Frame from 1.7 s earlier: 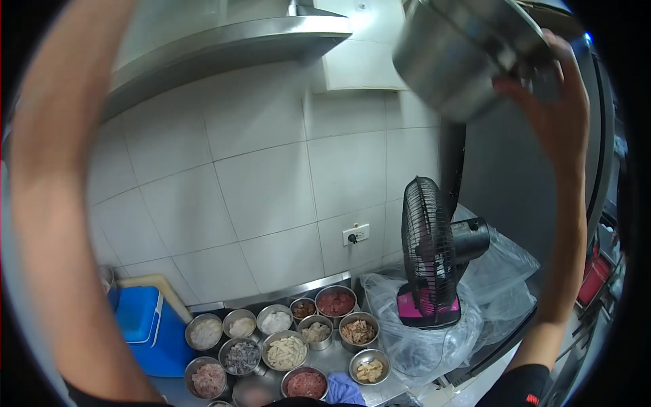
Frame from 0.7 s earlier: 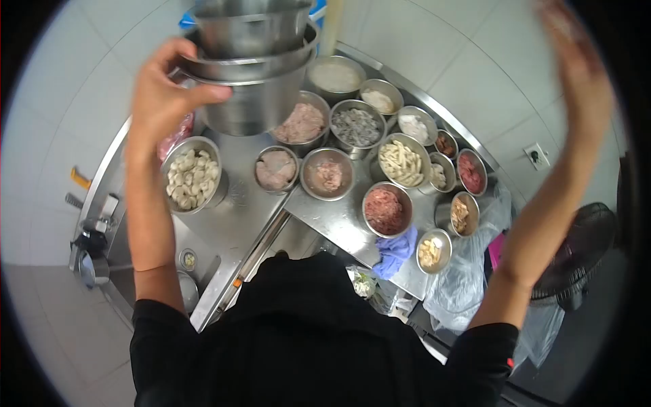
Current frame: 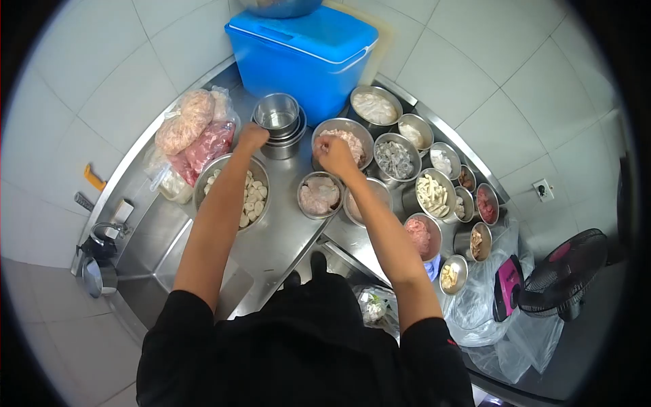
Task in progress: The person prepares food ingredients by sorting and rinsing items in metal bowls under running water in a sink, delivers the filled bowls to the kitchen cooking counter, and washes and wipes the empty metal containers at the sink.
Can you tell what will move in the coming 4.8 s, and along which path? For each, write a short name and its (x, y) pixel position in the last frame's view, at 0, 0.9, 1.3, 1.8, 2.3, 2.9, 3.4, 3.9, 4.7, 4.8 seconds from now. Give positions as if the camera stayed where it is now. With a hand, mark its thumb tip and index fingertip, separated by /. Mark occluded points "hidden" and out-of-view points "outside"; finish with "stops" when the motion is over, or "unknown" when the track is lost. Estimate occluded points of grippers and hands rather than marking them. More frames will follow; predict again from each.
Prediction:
small steel pot: (277, 114) (303, 110) (273, 257) (267, 270) stops
perforated steel colander: (233, 193) (233, 193) (230, 202) (205, 231) (208, 248) (205, 259) (215, 248) (218, 248) (222, 249) (224, 251)
round white food slices: (240, 197) (240, 197) (229, 207) (188, 243) (203, 262) (204, 269) (219, 261) (221, 267) (227, 265) (230, 265)
left hand: (260, 128)/(259, 127) (201, 158)/(186, 163) (219, 230)/(219, 217) (208, 270)/(193, 247) (216, 281)/(200, 265) (218, 288)/(202, 276) (229, 279)/(205, 272) (232, 280)/(211, 271) (236, 284)/(204, 275) (236, 286)/(202, 277)
right hand: (315, 149)/(318, 139) (323, 118)/(320, 121) (291, 253)/(299, 257) (208, 259)/(187, 215) (203, 243)/(191, 233) (236, 275)/(229, 243) (246, 260)/(242, 242) (237, 271)/(226, 238) (239, 271)/(232, 244) (244, 270)/(239, 245)

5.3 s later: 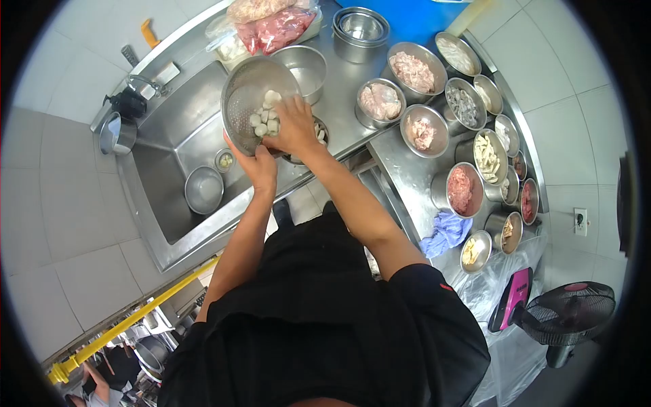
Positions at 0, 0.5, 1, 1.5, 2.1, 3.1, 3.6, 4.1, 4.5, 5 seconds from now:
small steel pot: (308, 139) (308, 139) (308, 139) (308, 139) (308, 139) (374, 234) outside outside outside outside
perforated steel colander: (261, 105) (265, 105) (253, 102) (277, 101) (301, 58) stops
round white food slices: (267, 115) (269, 121) (286, 129) (303, 145) (303, 145) (378, 253) outside outside outside outside
blue cleaning cloth: (445, 233) (445, 233) (445, 233) (445, 233) (445, 233) (380, 273) (366, 400) outside (250, 382) (293, 360)
left hand: (261, 146)/(229, 125) (261, 148)/(228, 123) (252, 145)/(220, 120) (258, 139)/(234, 106) (277, 118)/(268, 115) (353, 217)/(358, 209) (351, 391)/(360, 389) outside outside (308, 260)/(314, 248)
right hand: (269, 131)/(279, 99) (272, 129)/(280, 101) (280, 134)/(288, 118) (293, 124)/(295, 116) (310, 137)/(313, 117) (385, 271)/(398, 269) (368, 405)/(374, 392) outside (249, 399)/(256, 389) (302, 369)/(298, 364)

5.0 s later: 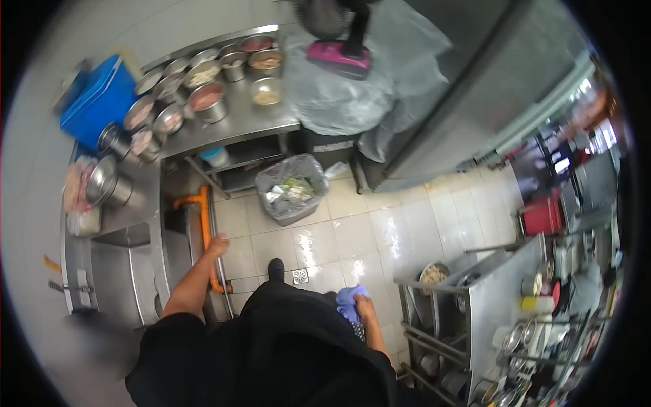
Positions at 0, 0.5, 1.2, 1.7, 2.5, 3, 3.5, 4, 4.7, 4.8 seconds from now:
blue cleaning cloth: (350, 302) (242, 126) (236, 117) stops
steel pot of pale food strips: (203, 75) (206, 77) (210, 78) (212, 63) (92, 242) (105, 265) (111, 275) (109, 282) (115, 280) (116, 281)
left hand: (231, 242)/(227, 236) (211, 282)/(208, 279) (151, 222)/(153, 223) (98, 275)/(104, 277) (81, 268)/(83, 263) (91, 271)/(95, 275) (102, 274)/(100, 274) (116, 295)/(115, 297) stops
right hand: (355, 293)/(352, 296) (238, 119)/(244, 121) (222, 70)/(226, 71) (220, 60)/(227, 63) (90, 222)/(94, 223) (98, 252)/(101, 251) (98, 258)/(101, 256) (105, 269)/(107, 268) stops

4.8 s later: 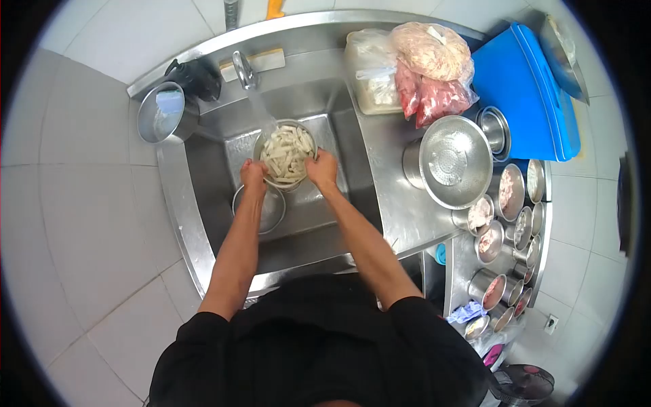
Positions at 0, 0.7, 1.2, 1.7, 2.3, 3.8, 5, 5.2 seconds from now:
steel pot of pale food strips: (286, 154) (282, 141) (297, 162) (284, 145) (274, 146) (265, 150) (327, 193) (331, 198)
left hand: (260, 158)/(260, 152) (263, 160)/(260, 151) (278, 139)/(280, 136) (267, 164)/(264, 155) (258, 164)/(255, 156) (246, 173)/(256, 157) (348, 217)/(335, 181) (354, 222)/(342, 186)
right hand: (310, 153)/(313, 151) (306, 147)/(311, 144) (307, 136)/(308, 130) (309, 148)/(315, 145) (300, 148)/(305, 148) (274, 99)/(272, 93) (331, 190)/(319, 174) (337, 196)/(321, 182)

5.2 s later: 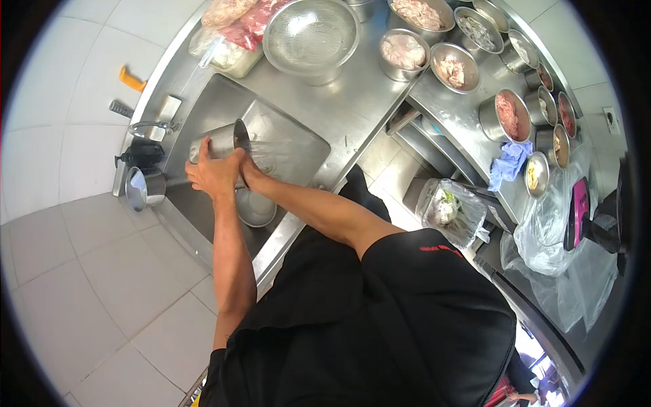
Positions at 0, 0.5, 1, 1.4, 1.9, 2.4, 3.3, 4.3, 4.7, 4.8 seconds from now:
blue cleaning cloth: (510, 164) (510, 164) (510, 164) (510, 164) (510, 164) (510, 164) (510, 164) (510, 164) (486, 210) (484, 253)
steel pot of pale food strips: (221, 149) (228, 149) (231, 172) (223, 209) (228, 215) (243, 196) (234, 208) (255, 184) (428, 197) (463, 216)
few loose pale food strips: hidden hidden (311, 145) (311, 145) (300, 159) (285, 165) (302, 129) hidden hidden hidden
left hand: (238, 150)/(206, 136) (249, 153)/(218, 132) (217, 185)/(200, 176) (218, 229)/(218, 216) (218, 233)/(222, 223) (233, 209)/(226, 205) (222, 225)/(226, 216) (247, 213)/(253, 201) (396, 228)/(396, 229) (434, 241)/(438, 241)
right hand: (233, 145)/(224, 146) (241, 150)/(233, 152) (220, 168)/(225, 149) (288, 139)/(297, 130) (295, 165)/(294, 154) (270, 156)/(270, 155) (287, 136)/(290, 130) (495, 159)/(504, 158) (505, 222)/(505, 216) (494, 277)/(499, 266)

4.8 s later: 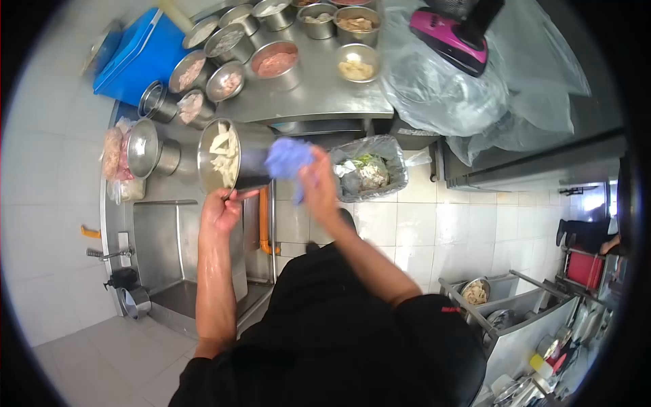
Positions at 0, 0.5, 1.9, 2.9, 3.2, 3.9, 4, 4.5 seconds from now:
blue cleaning cloth: (289, 161) (437, 237) (470, 380) (426, 316) (374, 239) (316, 90) stops
steel pot of pale food strips: (234, 158) (402, 239) (538, 340) hidden hidden hidden hidden hidden
left hand: (231, 191)/(232, 188) (369, 270)/(363, 276) (536, 340)/(539, 335) (345, 301)/(342, 287) (285, 309)/(283, 301) (227, 216)/(231, 219) (200, 200)/(203, 201) (145, 181)/(145, 187)
right hand: (299, 166)/(299, 154) (484, 239)/(472, 223) (483, 400)/(484, 395) (432, 323)/(435, 315) (375, 236)/(373, 232) (245, 88)/(241, 74) (232, 93)/(226, 82) (140, 117)/(140, 116)

